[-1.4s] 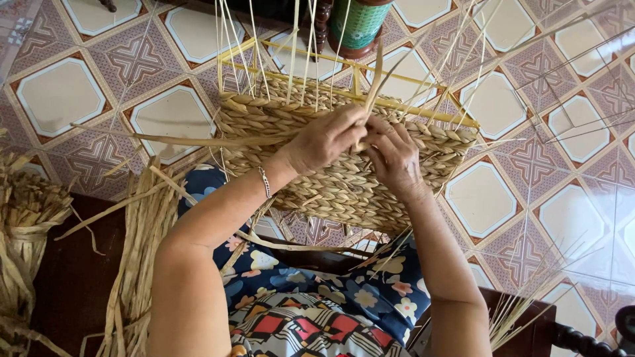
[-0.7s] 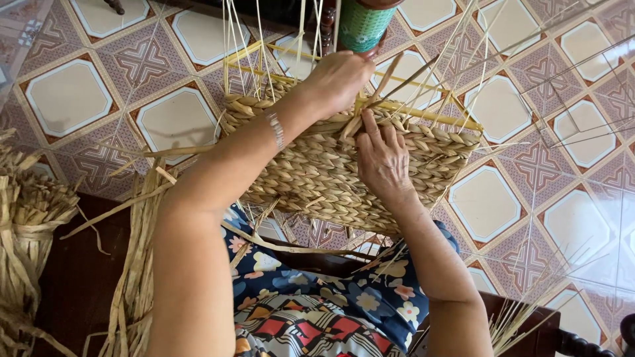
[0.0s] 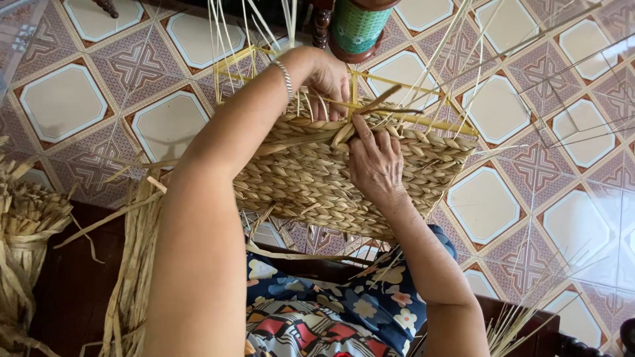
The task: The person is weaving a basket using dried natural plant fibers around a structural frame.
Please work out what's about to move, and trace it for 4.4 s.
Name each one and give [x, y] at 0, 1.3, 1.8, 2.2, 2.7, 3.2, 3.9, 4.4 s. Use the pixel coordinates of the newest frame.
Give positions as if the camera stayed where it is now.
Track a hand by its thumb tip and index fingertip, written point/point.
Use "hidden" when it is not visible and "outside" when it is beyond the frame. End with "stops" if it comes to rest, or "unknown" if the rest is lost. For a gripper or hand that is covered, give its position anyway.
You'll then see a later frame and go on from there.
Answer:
long dried fiber strand: [273, 149] [272, 148] [275, 141] [261, 150] [253, 162] [301, 141] [331, 140] [267, 170]
short dried fiber strand: [377, 101] [352, 120] hidden hidden hidden hidden [369, 128] [359, 114]
left hand: [344, 110]/[342, 113] [341, 117]/[339, 120] [329, 101]/[321, 111] [326, 91]/[312, 106] [316, 119]/[311, 107] [324, 95]/[322, 100] [369, 105]/[388, 81] [314, 158]/[322, 149]
right hand: [355, 152]/[357, 147] [354, 135]/[365, 124] [352, 129]/[345, 117] [350, 134]/[347, 116] [379, 126]/[370, 121] [446, 129]/[443, 121] [371, 129]/[386, 104] [366, 119]/[377, 105]

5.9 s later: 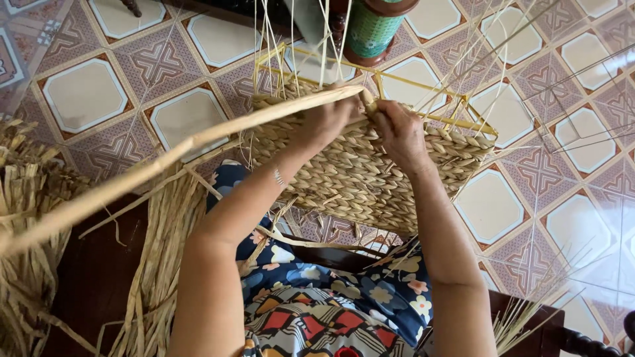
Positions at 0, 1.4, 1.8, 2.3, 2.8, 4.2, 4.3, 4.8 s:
long dried fiber strand: [189, 145] [218, 126] [238, 183] [305, 165] [329, 142] [240, 97] [221, 117] [225, 94]
short dried fiber strand: [368, 99] [307, 127] [333, 114] [310, 85] [292, 100] [320, 135] [319, 137] [325, 113]
left hand: [362, 101]/[364, 98] [346, 106]/[346, 91] [356, 103]/[355, 104] [336, 115]/[335, 97] [325, 149]/[327, 121] [301, 99]/[301, 92] [303, 108]/[298, 105] [305, 117]/[306, 106]
right hand: [375, 113]/[374, 106] [360, 120]/[361, 112] [368, 112]/[369, 111] [352, 116]/[358, 116] [349, 99]/[350, 101] [342, 105]/[342, 108] [343, 99]/[345, 103] [338, 102]/[334, 95]

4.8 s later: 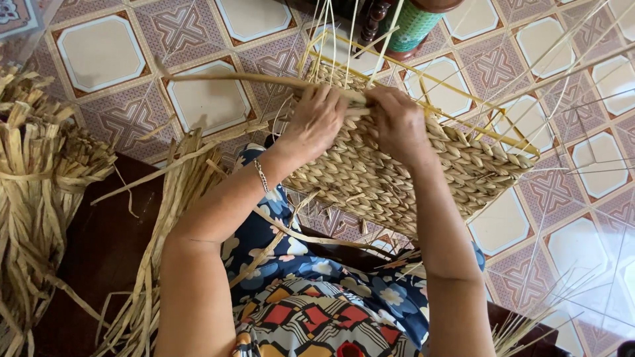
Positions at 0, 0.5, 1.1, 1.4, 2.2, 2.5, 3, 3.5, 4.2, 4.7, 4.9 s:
long dried fiber strand: [258, 78] [246, 92] [243, 128] [348, 126] [305, 157] [334, 130] [288, 163] [280, 169] stops
short dried fiber strand: [357, 111] [353, 96] [377, 91] [331, 96] [344, 93] [333, 90] [330, 85] [341, 90] stops
curved flat dried fiber strand: [306, 239] [306, 239] [306, 239] [306, 239] [306, 239] [306, 239] [247, 212] [249, 142] [243, 168] [231, 169] [238, 174]
left hand: [334, 111]/[337, 101] [343, 88]/[338, 88] [369, 93]/[365, 93] [356, 119]/[350, 122] [334, 87]/[324, 85] [328, 131]/[323, 132] [304, 206]/[316, 181] [225, 142]/[234, 142] [206, 189]/[204, 172] [202, 116]/[215, 120] [250, 131]/[256, 130]
right hand: [373, 101]/[370, 94] [368, 105]/[372, 102] [378, 102]/[379, 103] [371, 98]/[370, 88] [368, 86]/[373, 96] [371, 81]/[374, 81] [368, 82]/[374, 84] [316, 175]/[310, 150] [337, 159]/[333, 148] [362, 167]/[353, 159] [348, 163]/[342, 145]

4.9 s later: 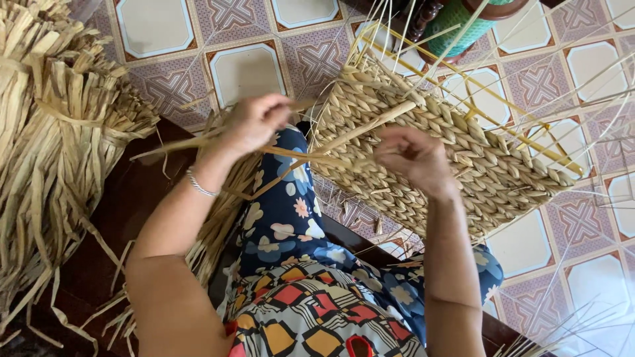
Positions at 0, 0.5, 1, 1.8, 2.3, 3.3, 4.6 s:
woven basket on yellow wire frame: [437, 144] [437, 144] [437, 144] [444, 146] [443, 139] [445, 138] [450, 141]
long dried fiber strand: [327, 147] [327, 147] [327, 147] [348, 135] [363, 116] [268, 36] [340, 107]
curved flat dried fiber strand: [273, 150] [338, 131] [363, 122] [290, 99] [310, 84] [293, 87] [298, 28]
left hand: [288, 111]/[294, 111] [331, 135]/[336, 133] [357, 136]/[359, 138] [364, 94]/[364, 91] [418, 98]/[416, 96] [369, 75]/[369, 69] [376, 83]/[371, 63]
right hand: [381, 158]/[379, 139] [363, 135]/[365, 115] [368, 135]/[370, 125] [425, 103]/[431, 93] [419, 111]/[423, 111] [411, 96]/[414, 84] [405, 94]/[409, 90]

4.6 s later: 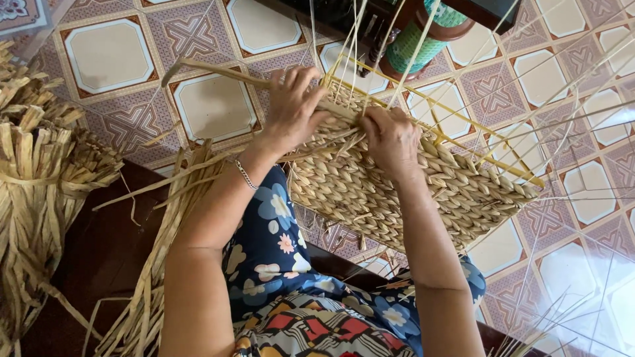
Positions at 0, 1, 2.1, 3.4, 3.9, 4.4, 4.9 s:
long dried fiber strand: [298, 155] [228, 99] [293, 121] [320, 138] [328, 41] [267, 55] [289, 164]
curved flat dried fiber strand: [248, 79] [219, 136] [285, 171] [258, 118] [254, 147] [237, 179] [234, 87]
left hand: [334, 111]/[328, 93] [335, 107]/[333, 101] [325, 143]/[344, 142] [302, 154]/[299, 144] [333, 105]/[335, 100] [335, 119]/[332, 120] [318, 112]/[310, 112]
right hand: [363, 119]/[367, 115] [351, 125]/[351, 114] [362, 109]/[369, 105] [349, 103]/[354, 106] [358, 108]/[358, 108] [347, 105]/[348, 105] [346, 102]/[350, 103]

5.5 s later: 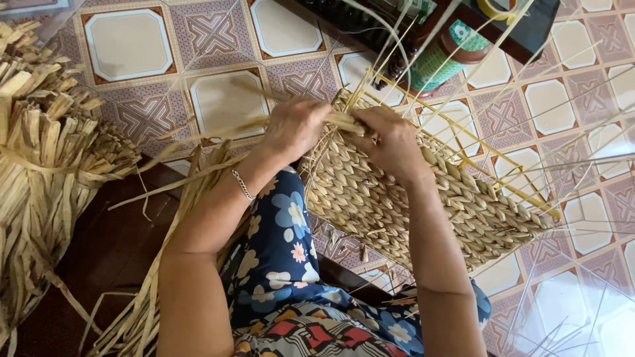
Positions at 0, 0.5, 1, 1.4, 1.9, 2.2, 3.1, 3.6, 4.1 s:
long dried fiber strand: [263, 94] [256, 103] [255, 107] [332, 127] [337, 127] [321, 128] [332, 139] [330, 138] [314, 142]
curved flat dried fiber strand: [243, 127] [236, 156] [270, 123] [272, 117] [270, 116] [271, 110] [275, 148] [441, 167] [426, 160]
left hand: [321, 115]/[336, 106] [336, 121]/[344, 115] [361, 96]/[357, 87] [328, 84]/[329, 90] [345, 96]/[346, 96] [354, 111]/[358, 103] [358, 103]/[353, 100] [350, 103]/[354, 101] [348, 100]/[347, 100]
right hand: [352, 130]/[354, 114] [360, 113]/[361, 109] [362, 115]/[364, 116] [363, 113]/[368, 116] [363, 107]/[371, 100] [354, 110]/[362, 104] [351, 108]/[382, 78] [372, 110]/[372, 110] [371, 107]/[374, 105]

